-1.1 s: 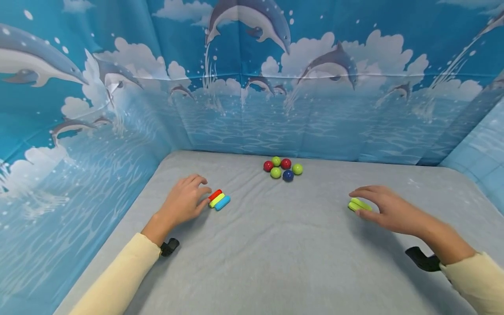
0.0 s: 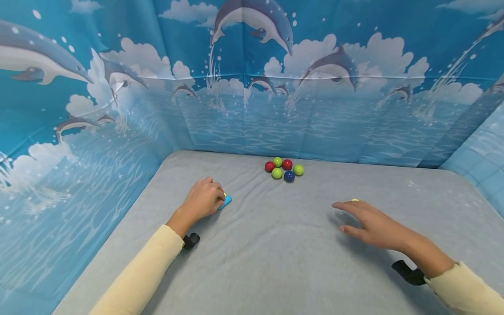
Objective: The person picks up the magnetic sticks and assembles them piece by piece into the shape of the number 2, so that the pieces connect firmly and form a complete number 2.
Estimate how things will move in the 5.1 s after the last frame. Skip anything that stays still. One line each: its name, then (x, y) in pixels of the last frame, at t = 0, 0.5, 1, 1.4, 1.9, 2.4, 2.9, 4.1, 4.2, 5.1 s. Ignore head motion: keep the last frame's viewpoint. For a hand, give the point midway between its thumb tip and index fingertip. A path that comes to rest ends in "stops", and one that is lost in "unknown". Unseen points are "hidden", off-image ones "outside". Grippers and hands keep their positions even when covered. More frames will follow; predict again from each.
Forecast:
light blue magnetic stick: (226, 202) (228, 205) (228, 208) (236, 206) (265, 201) (292, 198) stops
green magnetic ball: (299, 170) (299, 170) (299, 170) (299, 170) (299, 170) (299, 170) (299, 170) (298, 171) (299, 174) (316, 186)
left hand: (233, 201) (235, 207) (238, 210) (245, 207) (273, 202) (299, 198) stops
right hand: (343, 217) (344, 221) (344, 222) (339, 223) (336, 223) (331, 213) (328, 197) (307, 170) (306, 172) (322, 186)

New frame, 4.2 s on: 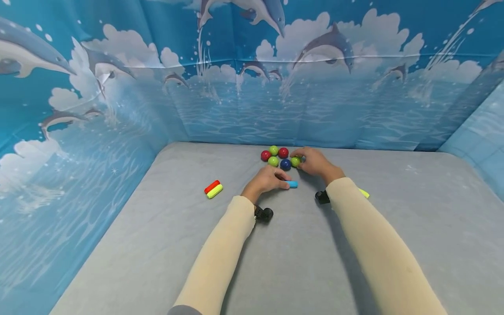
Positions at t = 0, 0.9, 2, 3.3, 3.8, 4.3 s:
green magnetic ball: (295, 162) (313, 173) (309, 177) stops
left hand: (299, 184) (297, 184) (298, 183) (304, 175) stops
right hand: (303, 160) (319, 172) (315, 178) stops

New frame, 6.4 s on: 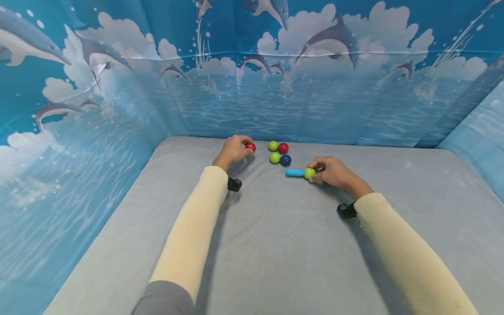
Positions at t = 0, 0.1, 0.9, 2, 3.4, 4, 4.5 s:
red magnetic ball: (250, 148) (247, 147) (252, 166) (271, 169) (279, 170) stops
left hand: (261, 146) (259, 147) (263, 166) (281, 169) (291, 171) (288, 170) (272, 171)

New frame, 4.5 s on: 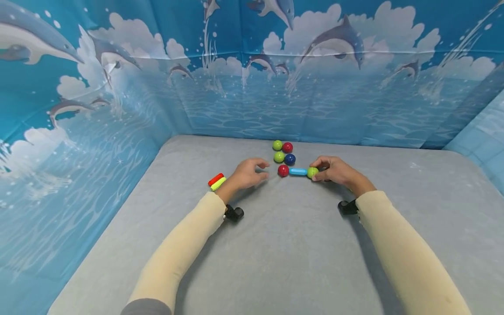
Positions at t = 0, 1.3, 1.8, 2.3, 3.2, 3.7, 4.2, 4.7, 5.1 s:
yellow-green magnetic stick: hidden hidden hidden (360, 193) (359, 196) (350, 201) (347, 204) (336, 203) (327, 201)
left hand: (277, 170) (227, 181) (230, 180) (252, 173) (308, 177) (317, 177) stops
right hand: (317, 174) (318, 173) (318, 173) (339, 173) (370, 202) (357, 199) (351, 201) (341, 199) (332, 197)

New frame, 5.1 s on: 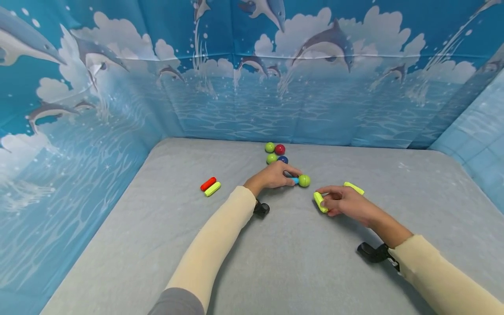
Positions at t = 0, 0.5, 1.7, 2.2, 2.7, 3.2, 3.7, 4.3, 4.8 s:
yellow-green magnetic stick: (320, 202) (310, 196) (304, 195) stops
dark blue magnetic ball: (283, 160) (283, 160) (283, 160) (283, 160) (288, 161) (294, 163) (314, 170) (326, 192) (324, 212)
right hand: (325, 198) (317, 192) (313, 190) (314, 168) (297, 159) (300, 162) (320, 170) (332, 192) (330, 212)

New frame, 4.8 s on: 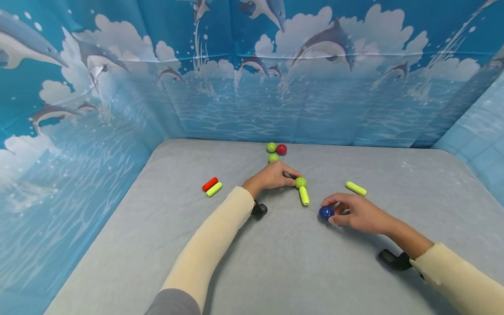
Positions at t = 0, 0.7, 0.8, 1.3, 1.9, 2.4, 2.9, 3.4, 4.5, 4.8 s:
yellow-green magnetic stick: (304, 196) (304, 196) (304, 196) (301, 193) (300, 187) stops
dark blue magnetic ball: (326, 213) (314, 210) (312, 209) (303, 207) (300, 202) stops
yellow-green magnetic stick: (214, 189) (214, 189) (214, 189) (214, 189) (214, 189) (214, 189) (214, 189) (214, 189) (222, 193) (223, 195)
left hand: (306, 180) (306, 179) (306, 179) (307, 178) (307, 174) (303, 169) (253, 170) (223, 185) (231, 194) (233, 196)
right hand: (332, 213) (323, 208) (320, 208) (312, 205) (309, 201) stops

